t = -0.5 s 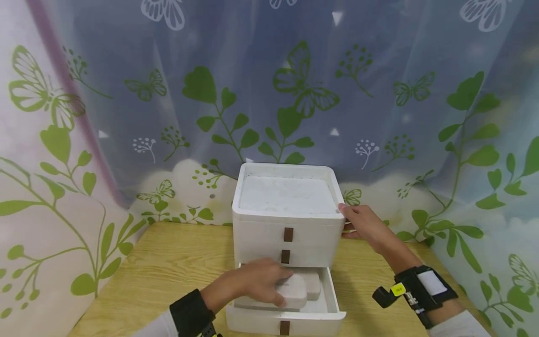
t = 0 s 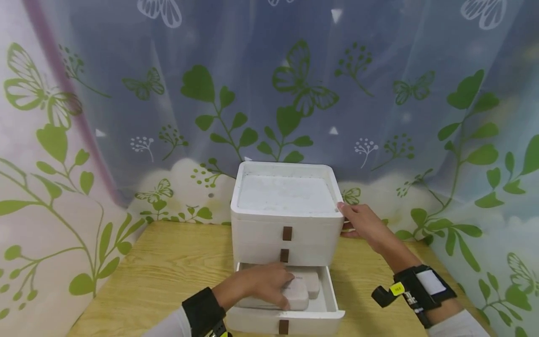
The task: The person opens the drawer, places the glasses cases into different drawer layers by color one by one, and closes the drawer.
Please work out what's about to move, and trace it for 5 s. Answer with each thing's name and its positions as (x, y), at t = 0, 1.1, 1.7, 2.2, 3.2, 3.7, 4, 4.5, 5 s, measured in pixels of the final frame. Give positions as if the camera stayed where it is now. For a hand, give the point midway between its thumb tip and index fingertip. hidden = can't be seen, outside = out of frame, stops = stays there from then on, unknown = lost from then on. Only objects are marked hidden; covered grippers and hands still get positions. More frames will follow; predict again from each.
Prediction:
left hand: (287, 291) (284, 290) (283, 292) (293, 288) (281, 334) outside (277, 333) (288, 328) (292, 321)

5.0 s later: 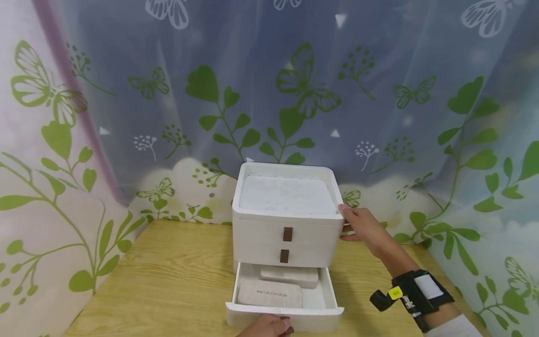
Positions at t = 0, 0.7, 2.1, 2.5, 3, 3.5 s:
pale pink glasses case: (269, 295) (269, 287) (270, 275) hidden hidden hidden
white plastic drawer with brown pull tab: (285, 302) (283, 297) (283, 283) (282, 278) (282, 274) (282, 273)
left hand: (291, 322) (288, 315) (284, 291) (284, 283) (284, 275) (285, 273)

